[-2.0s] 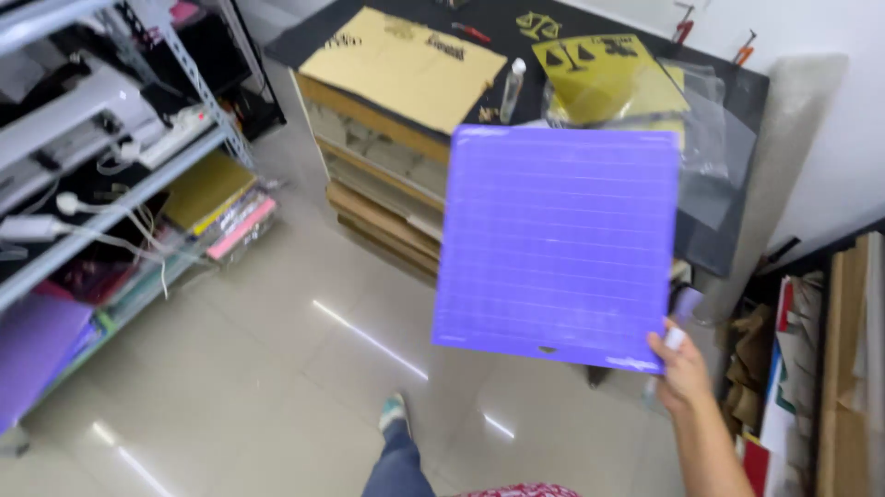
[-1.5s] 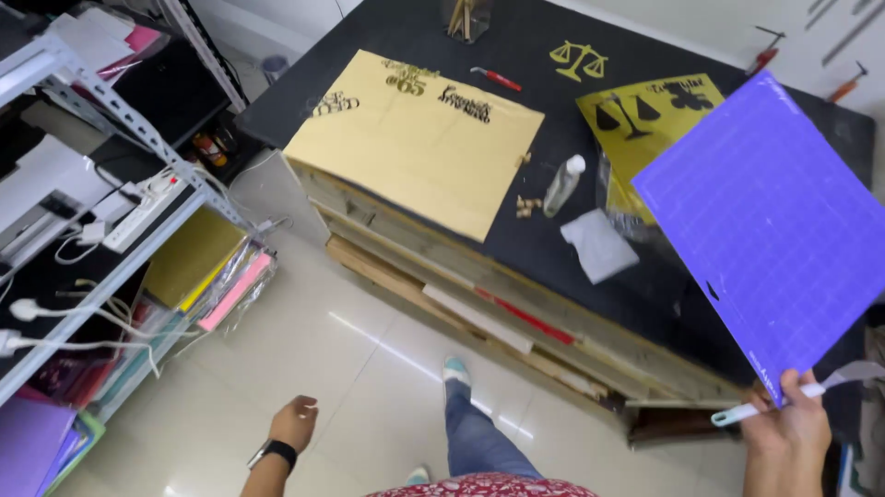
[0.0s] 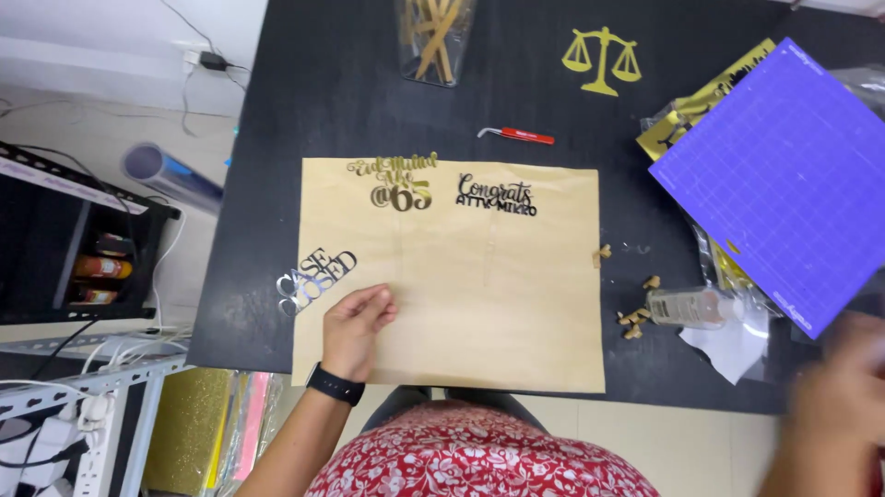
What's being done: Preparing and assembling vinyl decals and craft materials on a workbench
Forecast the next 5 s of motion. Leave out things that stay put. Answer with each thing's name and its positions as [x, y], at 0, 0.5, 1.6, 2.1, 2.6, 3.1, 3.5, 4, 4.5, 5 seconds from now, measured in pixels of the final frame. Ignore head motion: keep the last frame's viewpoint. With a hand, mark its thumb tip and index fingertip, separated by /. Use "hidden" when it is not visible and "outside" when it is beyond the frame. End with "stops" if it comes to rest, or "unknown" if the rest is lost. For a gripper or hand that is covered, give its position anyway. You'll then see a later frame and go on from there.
purple cutting mat: [795, 182] [795, 182] [795, 182] [795, 182] [795, 182] [795, 182] [795, 182] [811, 174] outside outside
white-handled craft spatula: hidden [586, 326] [602, 339] stops
gold foil sheet with cut-outs: [684, 117] [684, 117] [684, 117] [684, 117] [684, 117] [684, 117] [684, 117] [684, 117] [684, 117] [729, 174]
left hand: [387, 295]/[385, 287] [416, 276]/[426, 269] [413, 260]/[443, 263] [443, 278]/[439, 262] [402, 246]/[394, 232] [546, 311]/[550, 310] [568, 311]/[569, 315] [555, 289]/[558, 294] [560, 251]/[562, 255] [670, 141]/[670, 138]
right hand: [815, 301]/[830, 308] [577, 329]/[578, 313] [471, 286]/[466, 279] [475, 275]/[473, 275] [529, 287]/[522, 286] [554, 305]/[550, 299] [688, 371]/[677, 356] [823, 294]/[831, 292] outside [883, 429]/outside

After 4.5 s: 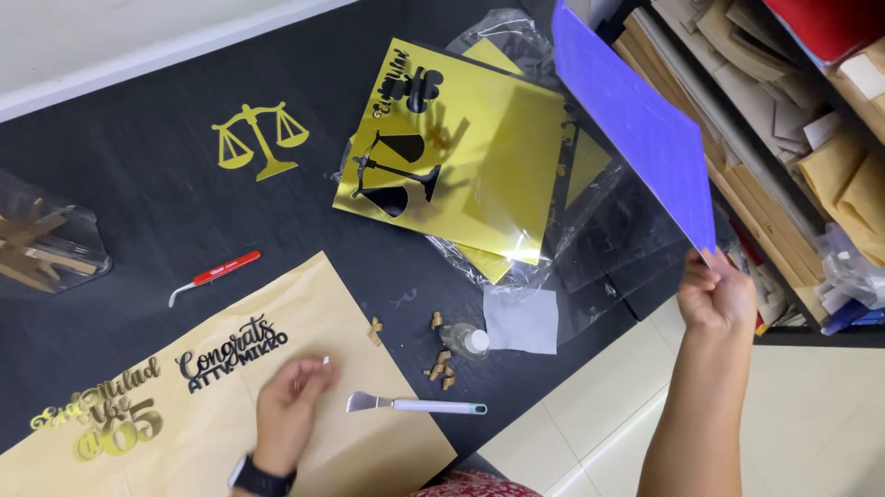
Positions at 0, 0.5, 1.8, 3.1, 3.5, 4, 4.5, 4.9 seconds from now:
purple cutting mat: [643, 131] [663, 172] [795, 147] stops
gold foil sheet with cut-outs: [454, 149] [466, 150] [536, 78] [643, 76] [643, 79] [644, 86] [649, 94] [639, 92]
glossy black sheet: hidden hidden [486, 130] [511, 152] [508, 158] [479, 179] [477, 199] [477, 197]
left hand: [326, 366]/[331, 367] [362, 188]/[360, 185] [496, 136]/[497, 137] [406, 169]/[402, 178] [401, 180]/[398, 187] [373, 219]/[371, 225] [367, 246]/[369, 250] [366, 245]/[368, 250]
right hand: [699, 253]/[701, 242] [679, 301]/[679, 295] [586, 190]/[588, 203] [716, 151]/[706, 155] [719, 155]/[706, 155] [731, 163]/[737, 186] [762, 163]/[749, 167] [734, 178]/[727, 171]

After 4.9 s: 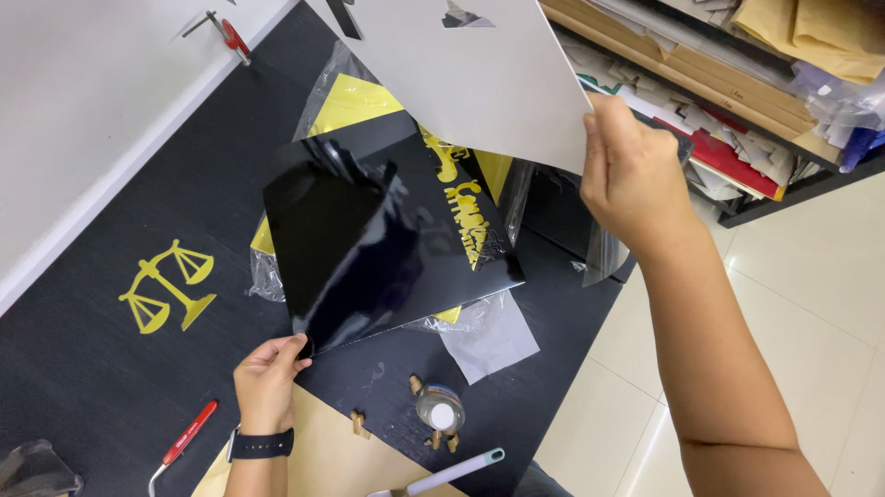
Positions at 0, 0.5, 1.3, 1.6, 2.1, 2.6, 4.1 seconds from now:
purple cutting mat: [605, 91] [605, 91] [605, 91] [605, 91] hidden hidden [565, 161]
gold foil sheet with cut-outs: [470, 69] [477, 78] [478, 79] [471, 86] [491, 84] [484, 81] [400, 242]
glossy black sheet: [391, 232] [395, 237] [398, 237] [398, 237] [414, 247] [416, 244] [360, 142]
left hand: [300, 336]/[304, 340] [307, 344]/[310, 348] [317, 348]/[321, 353] [318, 349]/[322, 352] [356, 369]/[361, 369] [363, 363]/[367, 367] [328, 377]/[331, 379]
right hand: [595, 124]/[586, 118] [601, 128]/[589, 120] [604, 129]/[591, 115] [599, 142]/[580, 120] [622, 137]/[606, 87] [631, 153]/[606, 108] [647, 207]/[634, 177]

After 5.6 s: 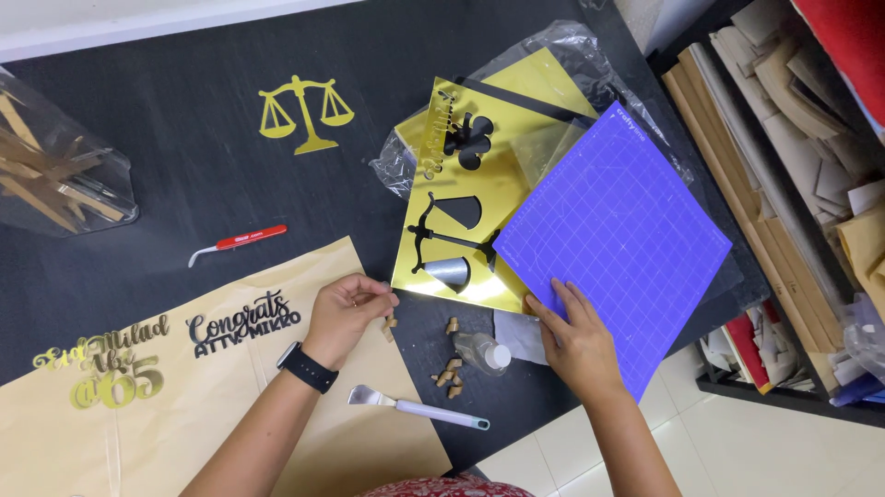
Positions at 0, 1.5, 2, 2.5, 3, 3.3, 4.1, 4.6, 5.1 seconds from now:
gold foil sheet with cut-outs: [491, 200] [471, 208] [470, 213] [474, 218] [480, 213] stops
left hand: [395, 301]/[388, 293] [448, 99]/[430, 57] [450, 101]/[428, 80] [442, 92]/[431, 89] [383, 92]/[362, 75] [252, 263]/[254, 273] [289, 474]/[289, 472] [316, 489]/[313, 487] [331, 471]/[337, 465]
right hand: [547, 318]/[528, 298] [477, 99]/[471, 77] [460, 92]/[457, 91] [453, 96]/[453, 96] [507, 91]/[509, 90] [495, 412]/[479, 403] [312, 459]/[299, 450] [322, 480]/[316, 473] [353, 468]/[351, 462]

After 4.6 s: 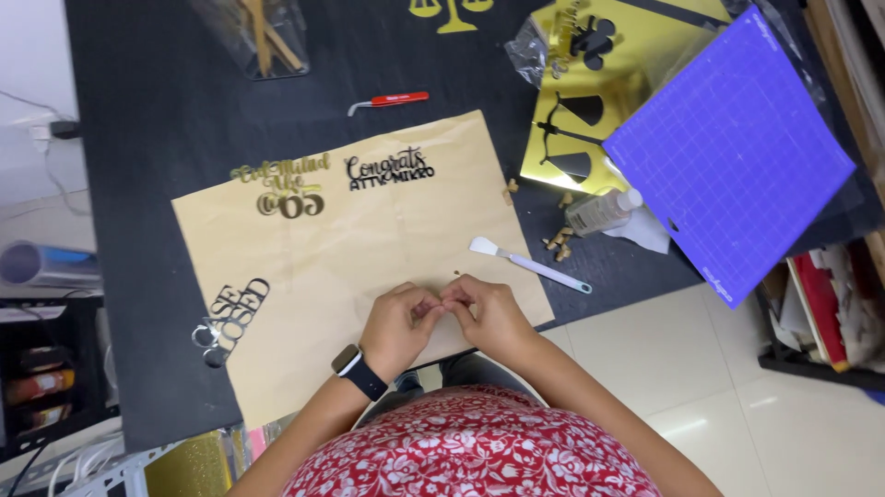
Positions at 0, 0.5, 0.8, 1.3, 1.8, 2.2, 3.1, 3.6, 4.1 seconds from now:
red tweezers: [390, 101] [390, 101] [390, 101] [390, 101] [390, 101] [390, 101] [538, 259] [591, 274] [511, 266]
left hand: [440, 311]/[437, 310] [446, 309]/[450, 307] [450, 300]/[453, 296] [442, 284]/[443, 272] [454, 275]/[451, 268] [439, 261]/[444, 256] [508, 239]/[512, 230] [460, 222]/[475, 213] [445, 280]/[436, 265]
right hand: [447, 303]/[443, 296] [471, 302]/[468, 298] [473, 294]/[471, 295] [493, 283]/[488, 281] [584, 254]/[596, 277] [438, 177]/[433, 169] [534, 264]/[533, 246] [583, 271]/[590, 254] [504, 269]/[500, 256]

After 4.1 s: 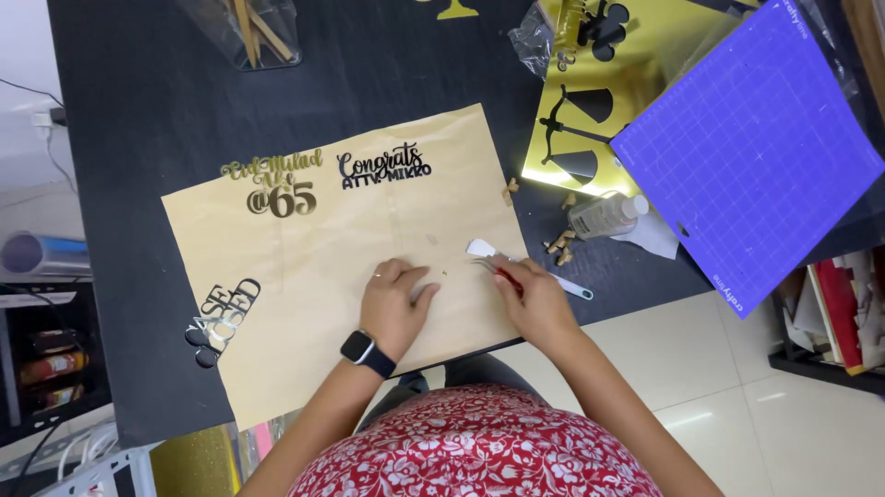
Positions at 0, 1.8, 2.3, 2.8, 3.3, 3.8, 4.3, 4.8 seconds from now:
white glue tube with black clip: hidden hidden hidden hidden [423, 249] [477, 325] [479, 314] [543, 294]
right hand: [495, 278]/[492, 264] outside/[466, 6] unknown

